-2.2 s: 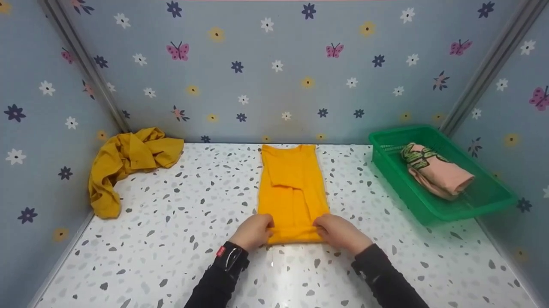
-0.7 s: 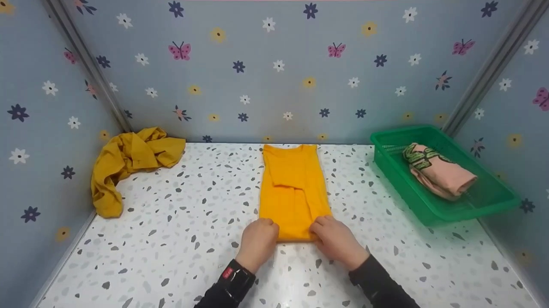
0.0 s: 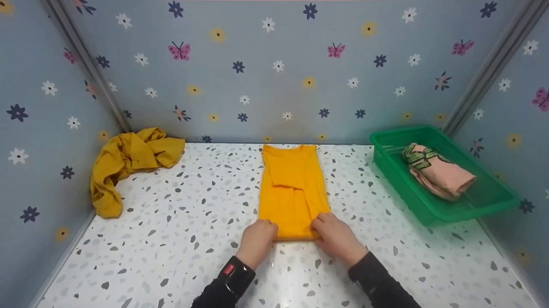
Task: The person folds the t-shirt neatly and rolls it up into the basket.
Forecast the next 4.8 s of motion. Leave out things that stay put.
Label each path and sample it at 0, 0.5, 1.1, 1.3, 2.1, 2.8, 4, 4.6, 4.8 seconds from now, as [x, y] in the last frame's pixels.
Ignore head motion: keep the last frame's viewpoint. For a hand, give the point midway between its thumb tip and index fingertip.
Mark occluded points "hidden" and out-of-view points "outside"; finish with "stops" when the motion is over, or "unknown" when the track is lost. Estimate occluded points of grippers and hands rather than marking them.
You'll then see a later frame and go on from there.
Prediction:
right hand: [308, 230] [309, 227] [310, 227] [311, 229] [315, 240] [313, 232] [307, 227] stops

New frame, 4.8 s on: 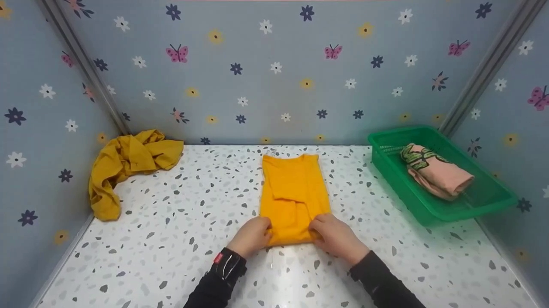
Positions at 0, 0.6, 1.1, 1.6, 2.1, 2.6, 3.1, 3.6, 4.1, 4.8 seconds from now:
right hand: [305, 230] [307, 229] [307, 228] [307, 226] [309, 228] [310, 233] [309, 228] [311, 224] [311, 221] [310, 217]

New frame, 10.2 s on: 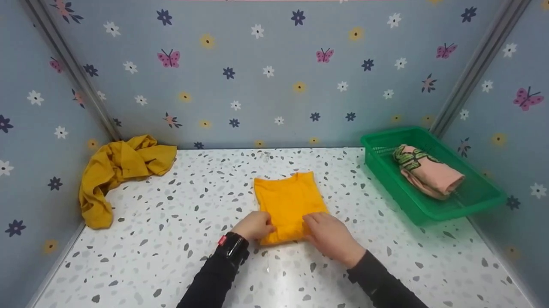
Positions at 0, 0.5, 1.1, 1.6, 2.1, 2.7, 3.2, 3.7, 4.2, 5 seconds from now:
orange-yellow t-shirt: [290, 208] [291, 208] [290, 208] [290, 206] [290, 205] [289, 206] [290, 212] [293, 219] stops
left hand: [267, 225] [266, 225] [265, 223] [267, 227] [267, 227] [265, 225] [265, 236] [263, 240] [265, 234] [265, 232]
right hand: [298, 221] [299, 223] [301, 223] [300, 222] [300, 223] [301, 223] [302, 228] [303, 234] [303, 227] [305, 222]

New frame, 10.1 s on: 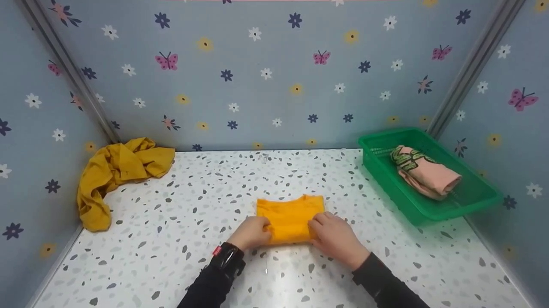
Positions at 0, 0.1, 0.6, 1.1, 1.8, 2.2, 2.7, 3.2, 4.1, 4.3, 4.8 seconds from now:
left hand: [263, 229] [262, 229] [263, 228] [265, 225] [266, 228] [264, 233] [264, 234] [265, 228] [268, 224] [268, 222] [269, 218]
right hand: [303, 228] [303, 228] [302, 226] [301, 226] [301, 226] [302, 225] [301, 226] [298, 221] [298, 217] [298, 218] [299, 222]

